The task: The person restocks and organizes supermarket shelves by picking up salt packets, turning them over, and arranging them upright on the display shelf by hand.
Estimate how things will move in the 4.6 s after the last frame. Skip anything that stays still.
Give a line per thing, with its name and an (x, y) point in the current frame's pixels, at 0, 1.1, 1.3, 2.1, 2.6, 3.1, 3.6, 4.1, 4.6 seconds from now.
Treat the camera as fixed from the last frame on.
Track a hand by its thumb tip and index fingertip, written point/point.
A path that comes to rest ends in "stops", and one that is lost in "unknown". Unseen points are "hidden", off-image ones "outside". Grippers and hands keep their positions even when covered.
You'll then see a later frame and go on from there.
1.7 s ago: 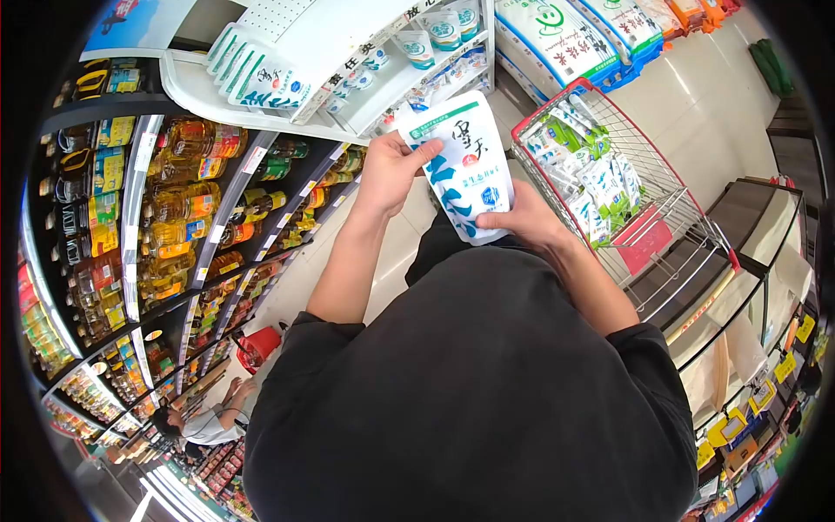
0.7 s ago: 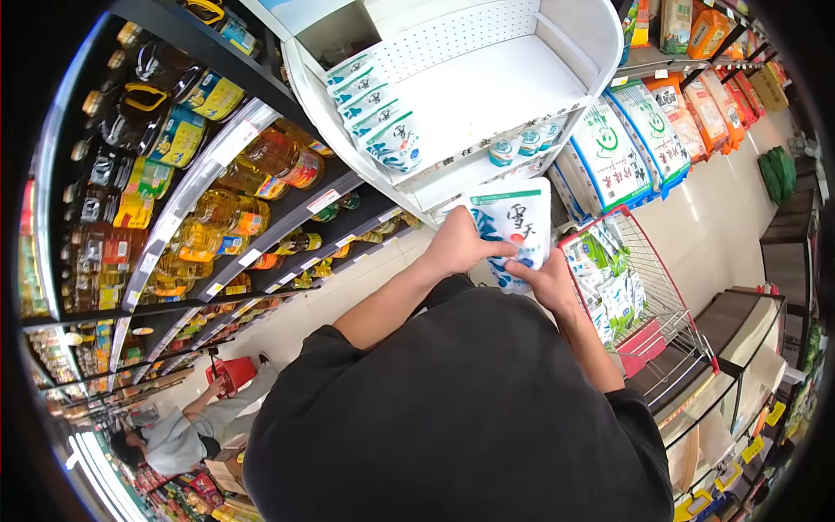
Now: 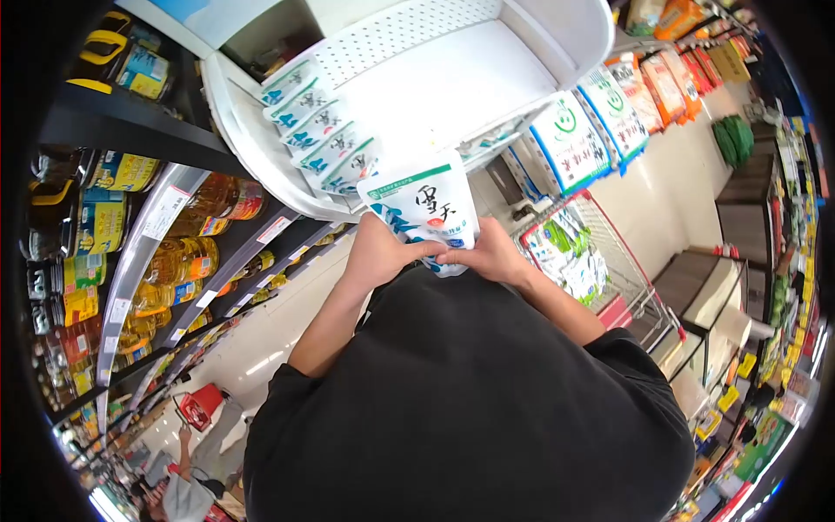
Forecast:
white salt pouch with green stripe: (425, 211) (438, 64) (403, 60) (379, 86) stops
white salt pouch with green stripe: (352, 170) (352, 170) (359, 164) (369, 163) (414, 114) (410, 122) (404, 118) (402, 117) (395, 130)
left hand: (445, 251)/(431, 210) (423, 111)/(409, 93) (363, 144)/(342, 124) (356, 170)/(356, 155) (397, 110)/(398, 95) (388, 98)/(393, 82) (386, 104)/(388, 87) (377, 113)/(382, 100) (351, 120)/(347, 100)
right hand: (438, 261)/(440, 238) (444, 104)/(424, 91) (410, 84)/(407, 77) (386, 100)/(384, 93) (389, 109)/(386, 103) (422, 124)/(395, 94) (422, 141)/(397, 97) (415, 134)/(397, 99) (418, 138)/(401, 92)

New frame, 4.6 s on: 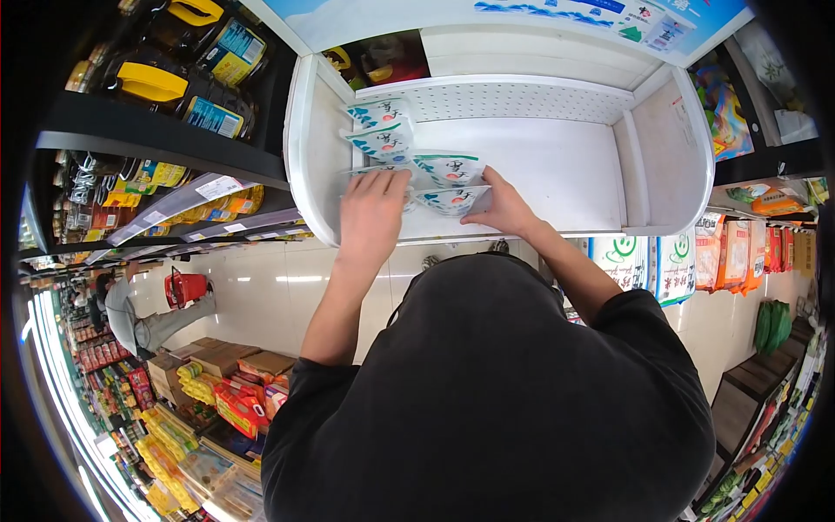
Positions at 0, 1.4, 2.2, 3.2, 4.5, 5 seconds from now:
white salt pouch with green stripe: (380, 141) (421, 117) (458, 139) (433, 134) (429, 134) (443, 131)
white salt pouch with green stripe: (378, 114) (378, 114) (378, 114) (373, 125) (381, 141) (381, 141)
left hand: (402, 195)/(407, 176) (392, 226)/(387, 194) (397, 227)/(391, 199) (385, 250)/(372, 223) (390, 242)/(381, 216) (402, 227)/(396, 207)
right hand: (465, 221)/(475, 168) (431, 106)/(446, 102) (475, 141)/(477, 133) (386, 120)/(391, 96) (420, 131)/(434, 120) (457, 125)/(455, 123)

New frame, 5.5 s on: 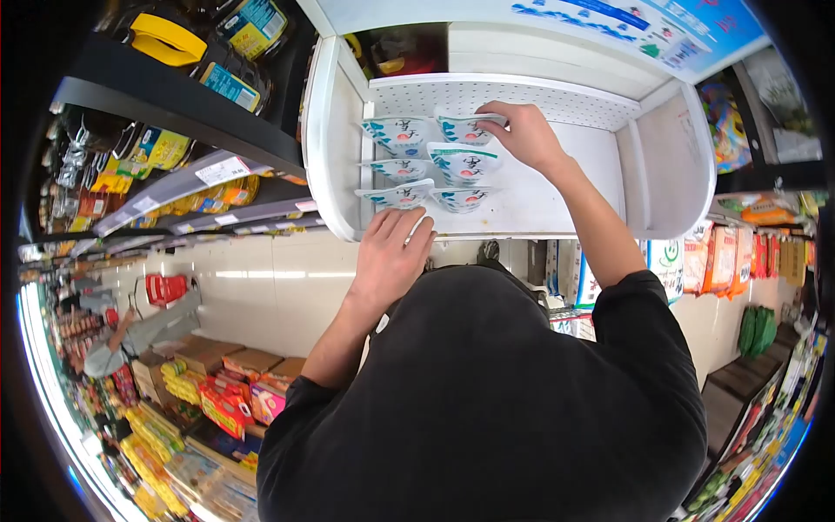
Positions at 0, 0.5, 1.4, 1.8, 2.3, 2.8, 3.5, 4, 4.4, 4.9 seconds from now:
white and teal lake salt pouch: hidden hidden hidden (557, 389) (566, 403) (585, 341) (609, 338) stops
left hand: (430, 235)/(429, 223) (441, 307)/(450, 302) (511, 239)/(508, 236) (554, 378)/(558, 366) (566, 390)/(572, 369) (575, 334)/(578, 326) (596, 331)/(601, 323) (596, 331)/(603, 322) (599, 331)/(604, 321) (602, 320)/(603, 311)
right hand: (482, 125)/(481, 116) (546, 336)/(545, 338) (501, 459)/(501, 457) (541, 429)/(571, 411) (539, 438)/(543, 405) (544, 363)/(560, 335) (568, 366)/(585, 340) (572, 367)/(587, 341) stops

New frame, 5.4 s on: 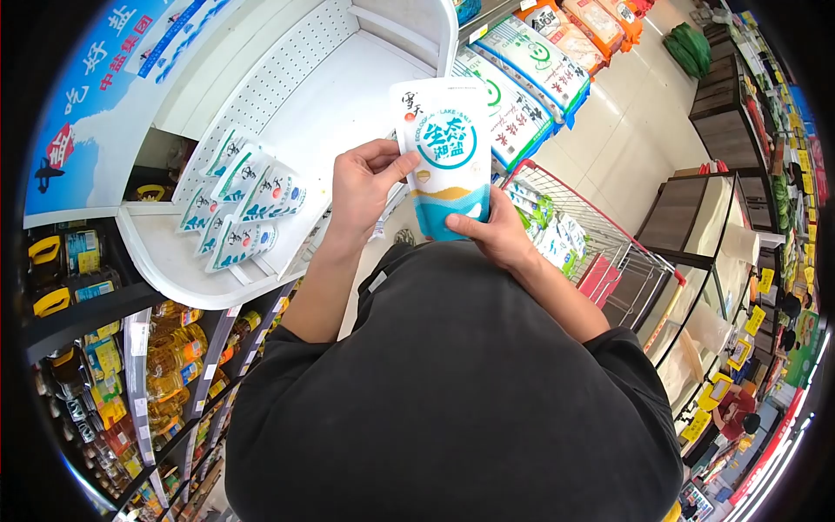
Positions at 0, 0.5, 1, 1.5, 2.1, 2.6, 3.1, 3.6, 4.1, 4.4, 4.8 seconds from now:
white and teal lake salt pouch: (446, 157) (430, 151) (406, 147) (396, 150) (400, 152) stops
left hand: (417, 156)/(416, 151) (473, 189)/(431, 136) (370, 188)/(448, 133) (359, 190)/(445, 135) (362, 179)/(452, 135) (362, 181)/(450, 138) (353, 183)/(448, 141) (351, 182)/(446, 138) (358, 186)/(450, 136) (345, 188)/(445, 142) (344, 186)/(446, 141)
right hand: (447, 220)/(445, 182) (443, 215)/(456, 157) (455, 231)/(433, 204) (446, 232)/(433, 214) (455, 236)/(440, 226) (451, 240)/(436, 232) (443, 241)/(431, 235) (444, 241)/(431, 233) (451, 248)/(431, 237) stops

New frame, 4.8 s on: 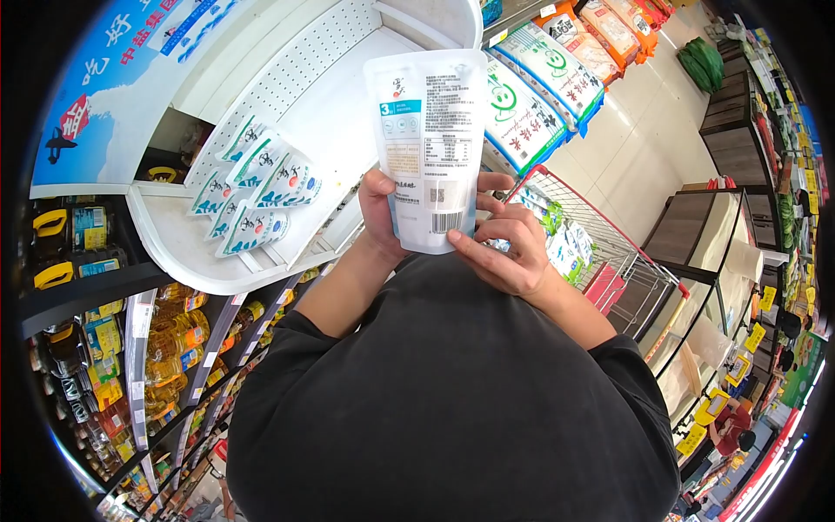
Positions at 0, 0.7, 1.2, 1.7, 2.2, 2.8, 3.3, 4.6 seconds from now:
white and teal lake salt pouch: (429, 150) (428, 147) (427, 138) (428, 134) (433, 135) (433, 141) (448, 157) (422, 52)
left hand: (372, 174)/(475, 137) (372, 176)/(475, 136) (383, 176)/(479, 132) (387, 170)/(476, 125) (390, 171)/(481, 128) (386, 181)/(485, 137) (473, 182)/(415, 127) (438, 80)/(422, 71)
right hand: (469, 244)/(453, 234) (469, 242)/(452, 232) (467, 230)/(458, 219) (467, 227)/(456, 221) (470, 227)/(461, 222) (470, 230)/(461, 229) (459, 214)/(476, 155) (533, 207)/(529, 196)

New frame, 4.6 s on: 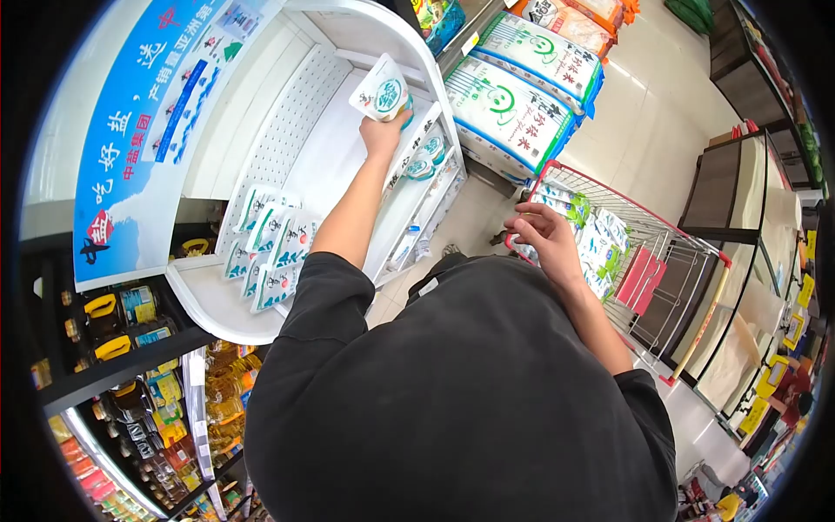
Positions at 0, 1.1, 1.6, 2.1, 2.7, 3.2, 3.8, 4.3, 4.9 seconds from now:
white and teal lake salt pouch: (419, 166) (432, 149) (551, 184) (513, 147) (489, 158) (490, 156) (488, 164) (492, 178) (415, 166)
left hand: (410, 112)/(394, 106) (435, 173)/(434, 175) (530, 186)/(547, 183) (444, 136)/(489, 121) (467, 171)/(484, 146) (476, 181)/(484, 147) (507, 191)/(499, 159) (473, 246)/(508, 157) (426, 186)/(411, 159)
right hand: (518, 222)/(516, 209) (540, 231)/(538, 224) (588, 178)/(553, 178) (553, 219)/(524, 183) (499, 252)/(500, 201) (498, 253)/(502, 199) (512, 240)/(503, 209) (564, 246)/(501, 223) (517, 201)/(493, 232)

